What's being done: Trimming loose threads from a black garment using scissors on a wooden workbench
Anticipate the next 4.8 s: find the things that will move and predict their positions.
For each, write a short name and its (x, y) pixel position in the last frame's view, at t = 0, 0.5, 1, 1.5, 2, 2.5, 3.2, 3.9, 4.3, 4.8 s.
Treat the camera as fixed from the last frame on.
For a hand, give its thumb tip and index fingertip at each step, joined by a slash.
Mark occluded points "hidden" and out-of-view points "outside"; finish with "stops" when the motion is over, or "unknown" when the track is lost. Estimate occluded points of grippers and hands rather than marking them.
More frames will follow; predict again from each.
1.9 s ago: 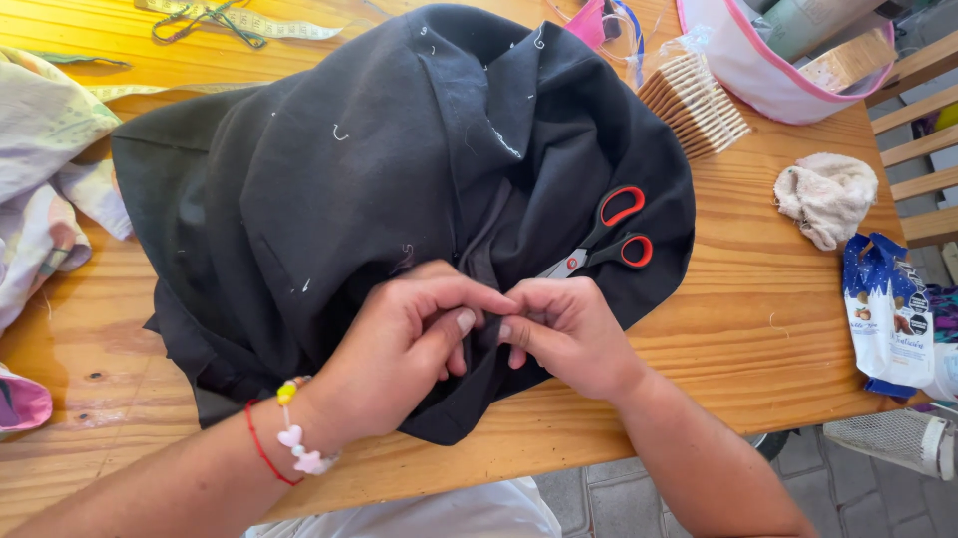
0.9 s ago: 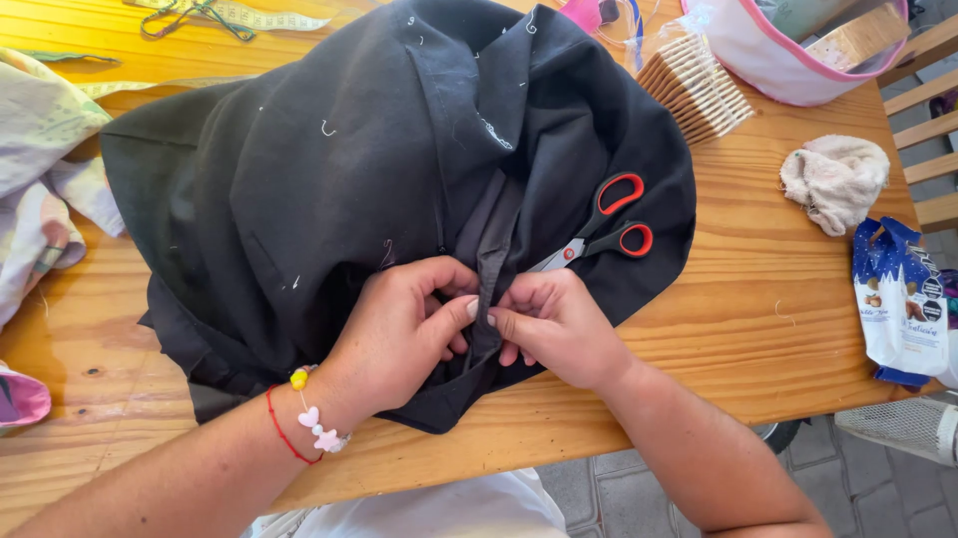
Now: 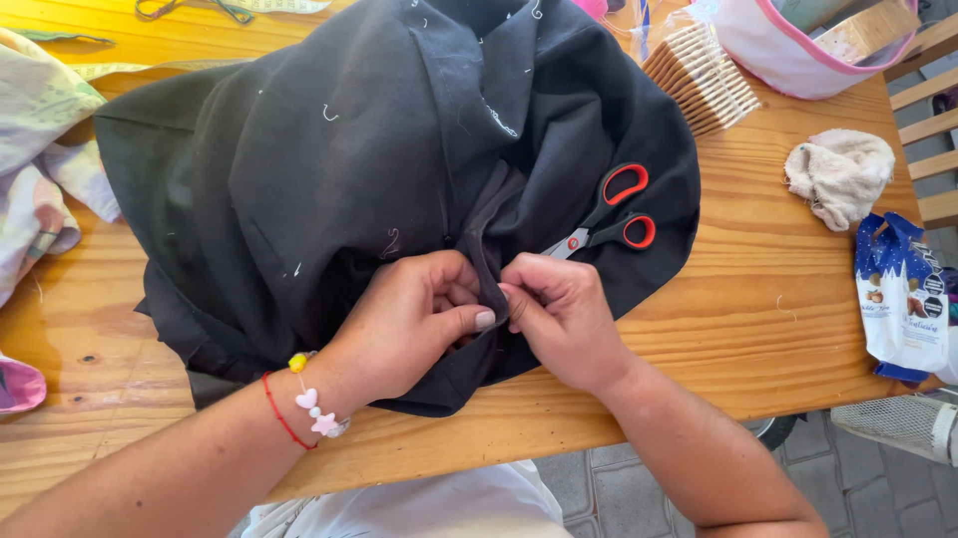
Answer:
left hand: (491, 318)/(486, 299) (463, 279)/(472, 280) (476, 287)/(477, 279) (485, 289)/(475, 292) (469, 271)/(481, 280) (485, 314)/(479, 309) (479, 314)/(479, 314) (466, 307)/(471, 311) (488, 251)/(485, 265) (477, 255)/(485, 262)
right hand: (489, 281)/(501, 312) (515, 282)/(533, 305) (517, 285)/(528, 298) (495, 290)/(505, 305) (510, 274)/(513, 302) (491, 297)/(489, 296) (519, 281)/(522, 288) (658, 191)/(658, 202) (486, 272)/(504, 266) (503, 283)/(517, 313)

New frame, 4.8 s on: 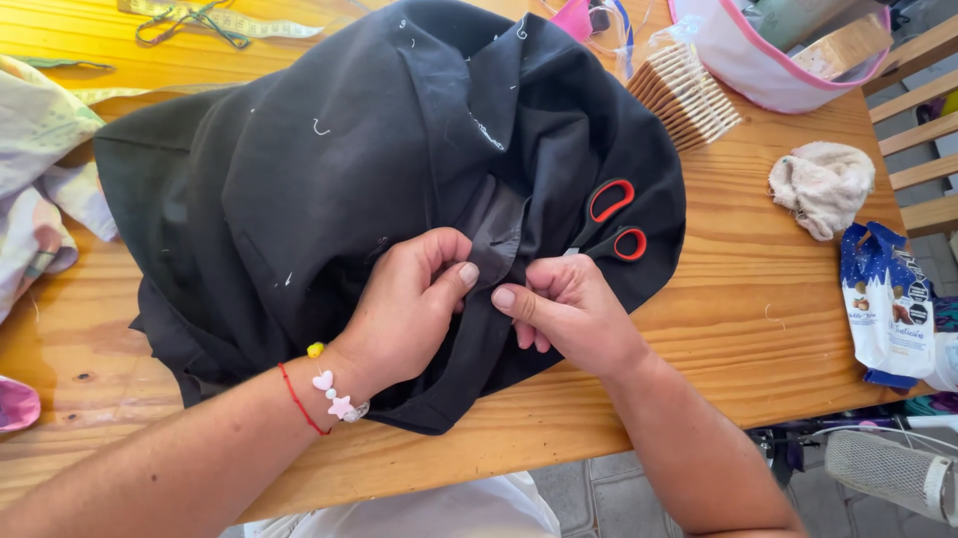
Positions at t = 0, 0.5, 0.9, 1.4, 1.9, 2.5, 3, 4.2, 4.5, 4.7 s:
left hand: (470, 267)/(478, 274) (507, 289)/(500, 298) (486, 270)/(482, 296) (484, 291)/(463, 316) (495, 313)/(471, 321) (487, 310)/(475, 316) (476, 309)/(462, 316) (489, 234)/(488, 249) (465, 219)/(468, 264) (480, 232)/(476, 268)
right hand: (496, 293)/(509, 323) (499, 293)/(506, 318) (513, 292)/(518, 324) (495, 296)/(498, 289) (506, 289)/(500, 301) (537, 298)/(562, 259) (521, 282)/(543, 291) (532, 273)/(527, 291) (536, 276)/(528, 287) (531, 280)/(528, 294)

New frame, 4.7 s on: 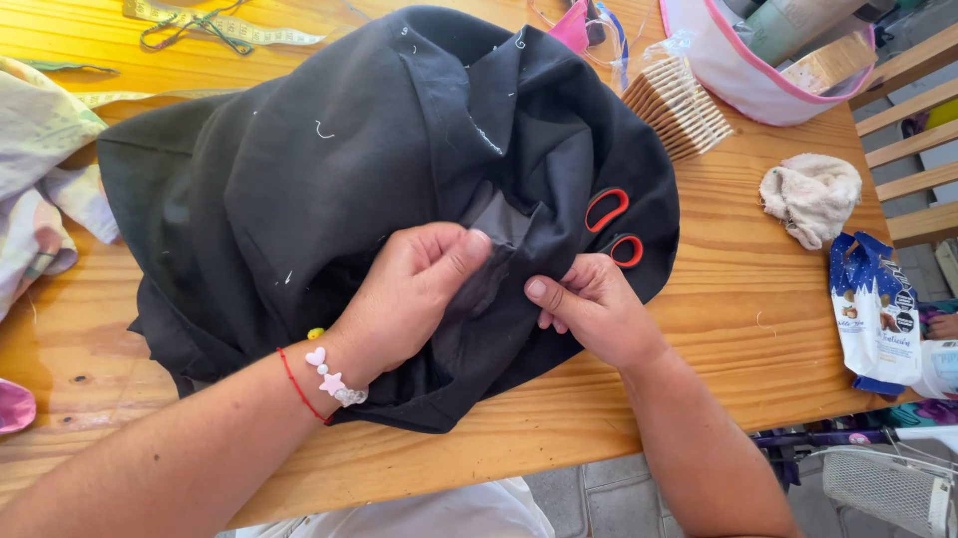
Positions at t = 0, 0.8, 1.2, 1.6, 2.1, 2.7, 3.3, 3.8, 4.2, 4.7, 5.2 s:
left hand: (478, 237)/(474, 272) (508, 273)/(480, 310) (487, 265)/(489, 293) (488, 264)/(487, 295) (489, 266)/(480, 301) (485, 263)/(483, 294) (482, 263)/(478, 296) (481, 263)/(475, 294) (499, 272)/(484, 305) (502, 277)/(491, 310) (503, 285)/(485, 317)
right hand: (528, 285)/(525, 298) (572, 273)/(574, 278) (512, 292)/(511, 298) (511, 289)/(514, 300) (510, 290)/(515, 294) (527, 287)/(515, 295) (509, 283)/(503, 293) (502, 294)/(506, 293) (561, 250)/(552, 265) (504, 314)/(515, 252) (541, 270)/(558, 278)

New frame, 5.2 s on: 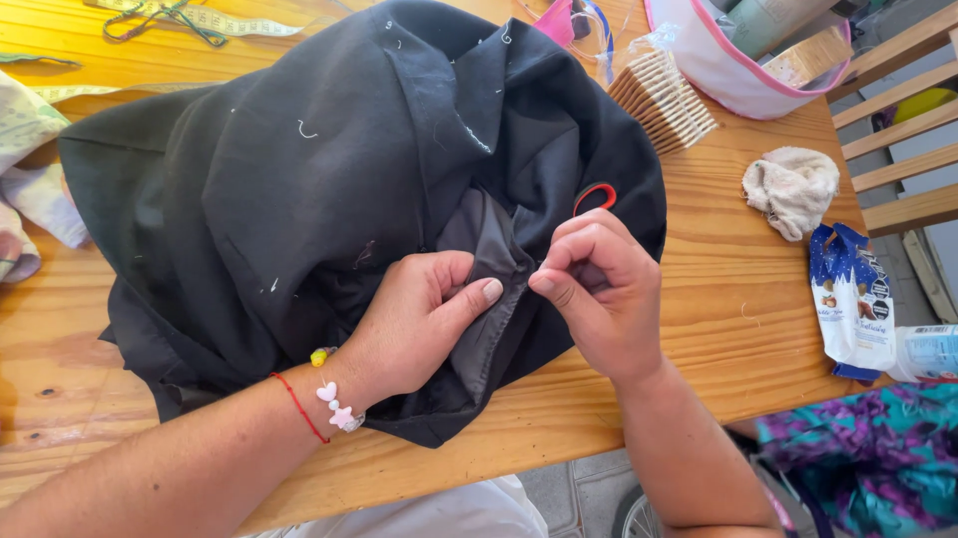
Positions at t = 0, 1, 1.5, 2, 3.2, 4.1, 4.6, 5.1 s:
left hand: (491, 283)/(473, 315) (501, 271)/(519, 267) (457, 219)/(461, 257) (496, 258)/(491, 269) (487, 286)/(491, 284) (474, 286)/(491, 283) (461, 152)/(466, 183) (483, 249)/(481, 254)
right hand: (530, 267)/(547, 275) (504, 271)/(505, 285) (522, 270)/(517, 280) (513, 277)/(506, 283) (513, 257)/(494, 270) (572, 217)/(573, 248) (542, 217)/(544, 245) (523, 252)/(515, 254)

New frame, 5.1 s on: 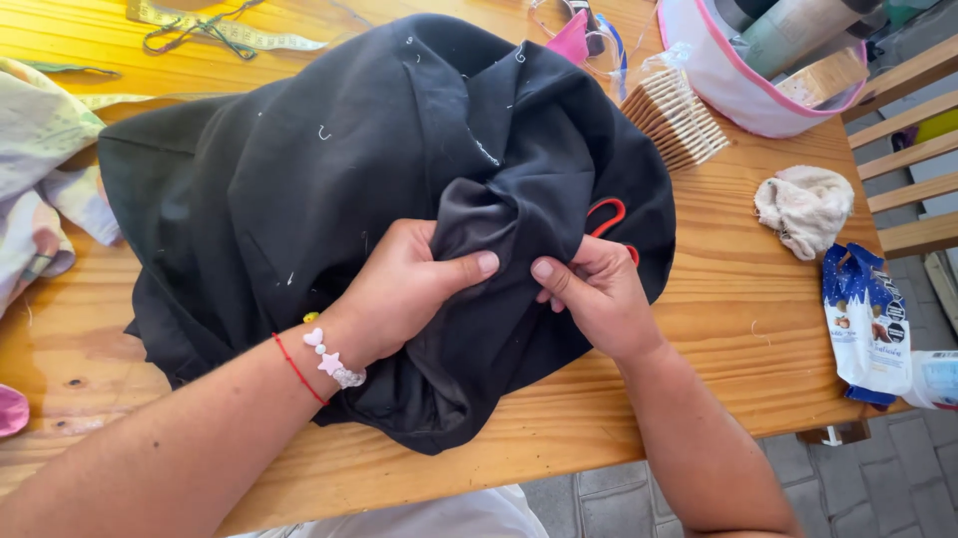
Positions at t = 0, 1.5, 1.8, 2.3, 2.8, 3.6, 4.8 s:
left hand: (497, 260)/(495, 264) (489, 229)/(498, 259) (488, 232)/(497, 260) (489, 232)/(501, 260) (488, 233)/(499, 259) (488, 236)/(499, 263) (497, 261)/(516, 271)
right hand: (537, 264)/(529, 266) (501, 283)/(498, 293) (500, 286)/(496, 297) (505, 283)/(499, 286) (501, 283)/(500, 289) (482, 298)/(483, 292) (521, 279)/(524, 302)

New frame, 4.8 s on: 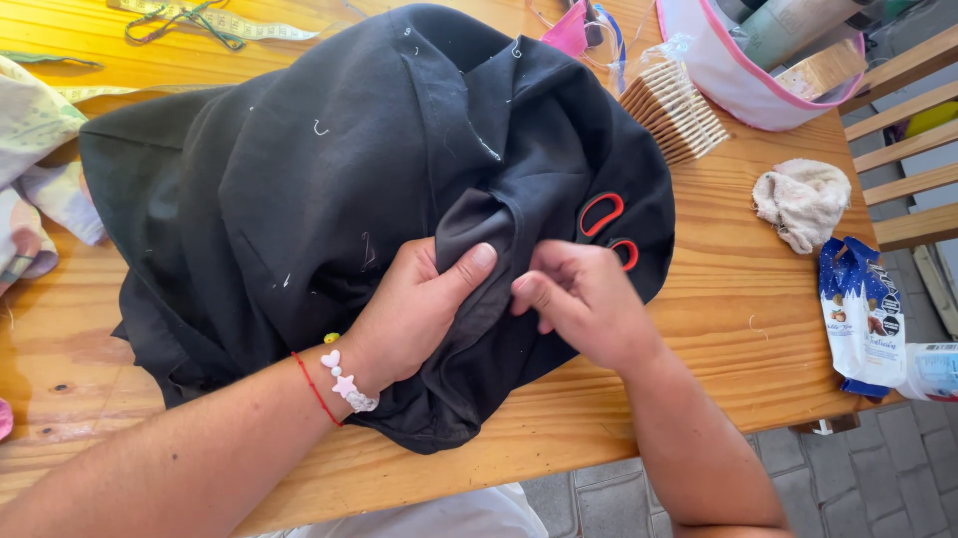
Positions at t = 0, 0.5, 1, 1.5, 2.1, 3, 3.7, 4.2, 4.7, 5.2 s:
left hand: (490, 258)/(509, 268) (463, 236)/(477, 265) (531, 314)/(486, 283) (501, 291)/(511, 283) (491, 278)/(501, 275) (501, 313)/(509, 290) (500, 313)/(511, 287) (498, 314)/(508, 285) (503, 317)/(512, 295) (494, 315)/(509, 297)
right hand: (515, 276)/(517, 300) (519, 279)/(519, 301) (510, 276)/(527, 312) (515, 287)/(506, 282) (514, 282)/(506, 292) (509, 276)/(517, 290) (518, 278)/(507, 292) (527, 273)/(528, 279) (516, 286)/(521, 290) (524, 281)/(523, 287)

